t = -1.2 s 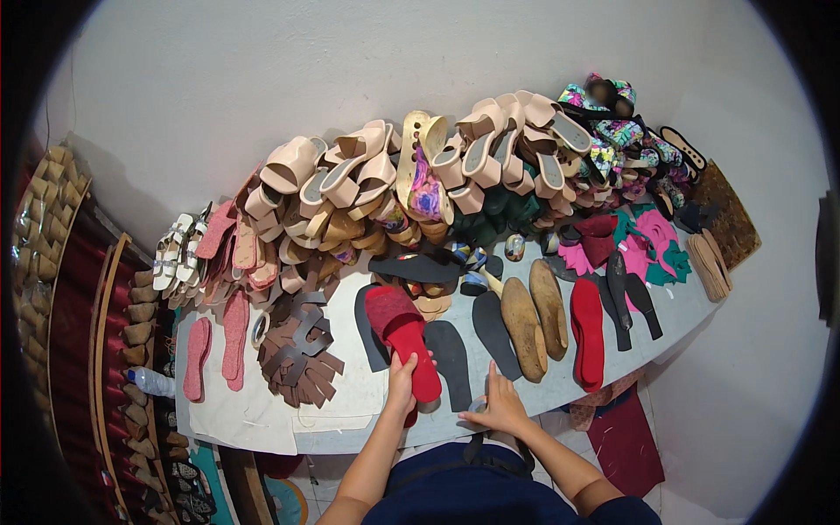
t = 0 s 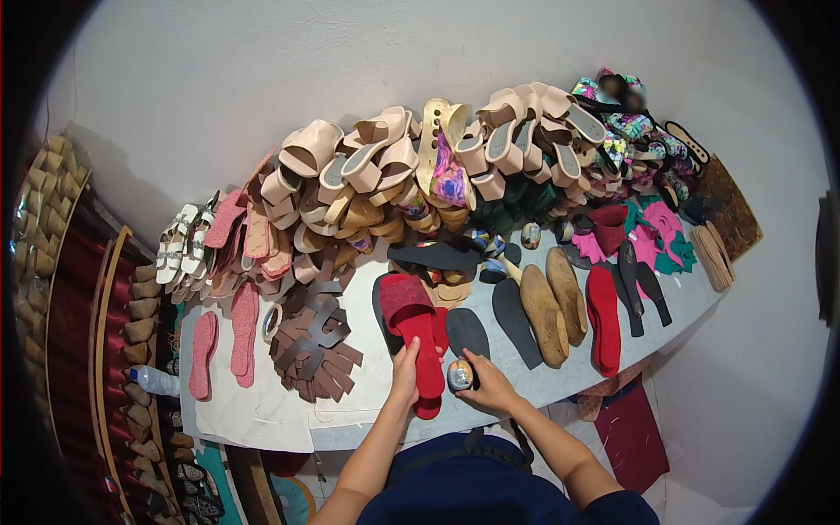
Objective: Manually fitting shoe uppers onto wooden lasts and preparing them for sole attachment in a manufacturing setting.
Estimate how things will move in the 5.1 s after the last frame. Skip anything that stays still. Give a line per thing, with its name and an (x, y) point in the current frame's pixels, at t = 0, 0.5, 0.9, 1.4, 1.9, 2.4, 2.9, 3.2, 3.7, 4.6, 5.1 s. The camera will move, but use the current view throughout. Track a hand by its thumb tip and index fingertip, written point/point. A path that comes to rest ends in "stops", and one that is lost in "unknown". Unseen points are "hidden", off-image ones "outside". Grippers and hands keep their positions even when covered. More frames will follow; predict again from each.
red slide sandal upper with insole: (417, 333) (445, 343) (468, 348) (488, 344) (482, 350) (483, 355) (483, 354) (481, 353) (483, 355) (486, 353) (500, 345)
multicolored patterned heel block: (461, 375) (484, 378) (497, 393) hidden hidden hidden hidden hidden hidden hidden hidden
left hand: (413, 338)/(432, 344) (450, 349)/(457, 350) (469, 350)/(478, 356) (485, 349)/(494, 349) (487, 385)/(481, 379) (489, 394)/(476, 385) (496, 400)/(481, 395) (494, 400)/(478, 396) (495, 406)/(482, 394) (494, 398)/(492, 395) (497, 405)/(495, 388)
right hand: (460, 393)/(467, 351) (480, 397)/(489, 362) (496, 410)/(498, 374) (501, 371)/(493, 372) (495, 376)/(490, 376) (498, 383)/(495, 374) (495, 383)/(499, 375) (495, 382)/(498, 372) (495, 378)/(500, 366) (501, 398)/(501, 377) (499, 373)/(491, 365)

